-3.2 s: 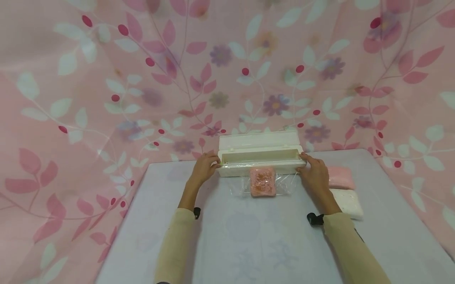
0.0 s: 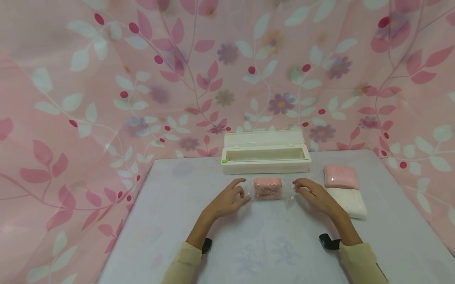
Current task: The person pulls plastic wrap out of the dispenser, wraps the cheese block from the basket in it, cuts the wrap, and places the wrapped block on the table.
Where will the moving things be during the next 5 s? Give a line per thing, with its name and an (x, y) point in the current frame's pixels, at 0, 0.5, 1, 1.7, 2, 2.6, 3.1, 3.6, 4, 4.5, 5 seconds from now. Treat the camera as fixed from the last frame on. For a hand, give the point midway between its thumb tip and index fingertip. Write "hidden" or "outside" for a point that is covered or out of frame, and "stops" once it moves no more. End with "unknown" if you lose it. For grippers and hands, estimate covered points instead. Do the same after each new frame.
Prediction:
pink block in clear plastic wrap: (268, 188) (268, 188) (270, 188) (268, 188) (269, 196) (269, 217) stops
left hand: (245, 201) (246, 197) (247, 192) (253, 187) (256, 186) (263, 200) (261, 199) (266, 246) (265, 251) (266, 241) (263, 231)
right hand: (295, 189) (288, 194) (287, 194) (280, 195) (276, 209) (270, 236) (282, 244) (276, 251) (273, 247) (269, 245) (273, 232)

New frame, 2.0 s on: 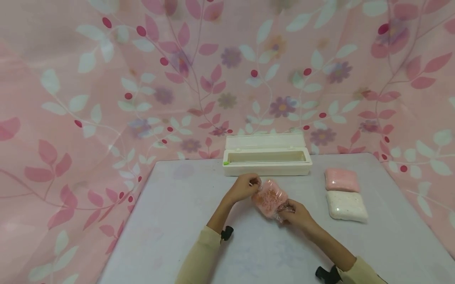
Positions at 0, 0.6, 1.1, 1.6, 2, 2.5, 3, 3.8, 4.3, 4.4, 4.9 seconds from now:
pink block in clear plastic wrap: (270, 198) (271, 218) (272, 218) (271, 217) (270, 218) (269, 215) (270, 217) (271, 224) (270, 224) (270, 223) (274, 224)
left hand: (258, 188) (265, 202) (262, 201) (268, 248) (267, 253) (268, 243) (265, 233) (265, 224) (265, 234) (264, 233) (275, 226)
right hand: (277, 211) (272, 238) (284, 246) (278, 253) (275, 249) (271, 246) (275, 234) (269, 227) (273, 233) (273, 233) (284, 214)

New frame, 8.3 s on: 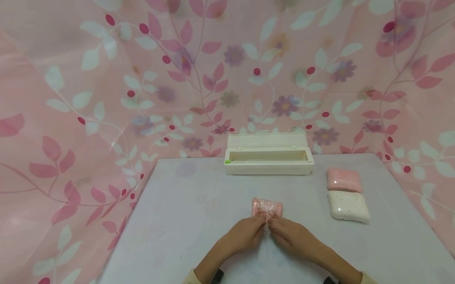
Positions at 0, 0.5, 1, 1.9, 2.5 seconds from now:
pink block in clear plastic wrap: (267, 211) (269, 218) (269, 220) (269, 218) (272, 225)
left hand: (263, 229) (261, 215) (267, 218) (262, 224) (262, 211)
right hand: (270, 232) (275, 217) (271, 218) (275, 223) (278, 212)

